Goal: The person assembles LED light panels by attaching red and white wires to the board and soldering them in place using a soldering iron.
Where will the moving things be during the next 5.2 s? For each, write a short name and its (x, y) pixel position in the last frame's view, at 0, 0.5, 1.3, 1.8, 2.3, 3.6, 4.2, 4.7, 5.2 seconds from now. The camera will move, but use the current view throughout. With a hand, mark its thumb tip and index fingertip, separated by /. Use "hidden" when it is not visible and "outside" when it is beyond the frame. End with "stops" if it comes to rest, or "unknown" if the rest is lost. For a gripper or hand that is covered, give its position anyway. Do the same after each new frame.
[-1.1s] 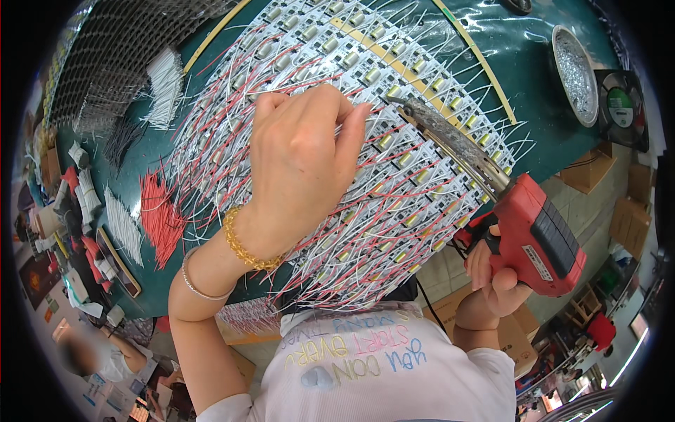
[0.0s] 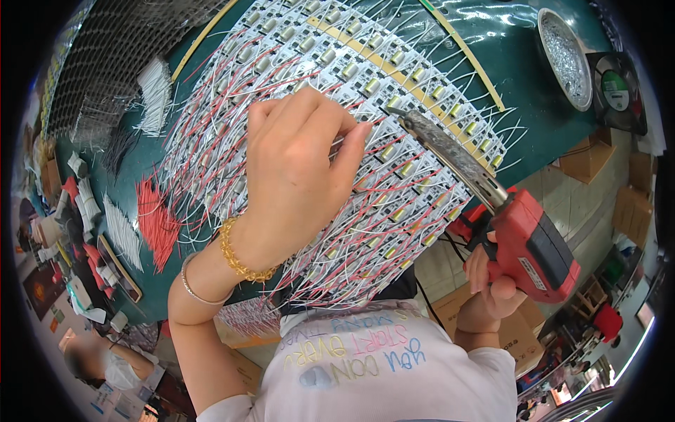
red soldering gun: hidden (529, 238) (526, 238) (527, 252) (531, 255) (549, 224) (546, 253) (548, 276) (529, 259)

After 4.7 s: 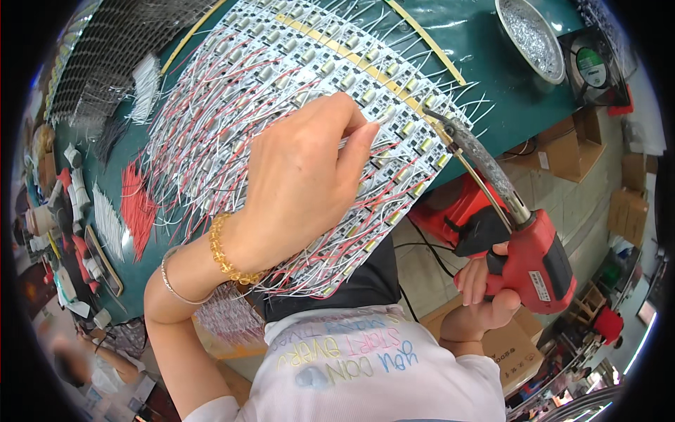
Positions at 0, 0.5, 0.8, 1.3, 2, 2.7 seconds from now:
red soldering gun: (536, 256) (513, 241) (527, 243) (522, 250) (519, 245) (518, 251)
thin white wire: (378, 123) (376, 127) (359, 147) (372, 133) (374, 129) hidden
left hand: (369, 131)/(352, 140) (357, 130)/(344, 135) (350, 130)/(347, 132) (358, 136)/(347, 139) (364, 137)/(347, 144) unknown
right hand: (517, 309)/(494, 238) (501, 292)/(481, 229) (513, 294)/(486, 225) (510, 301)/(488, 221) (504, 297)/(482, 222) (493, 302)/(481, 238)

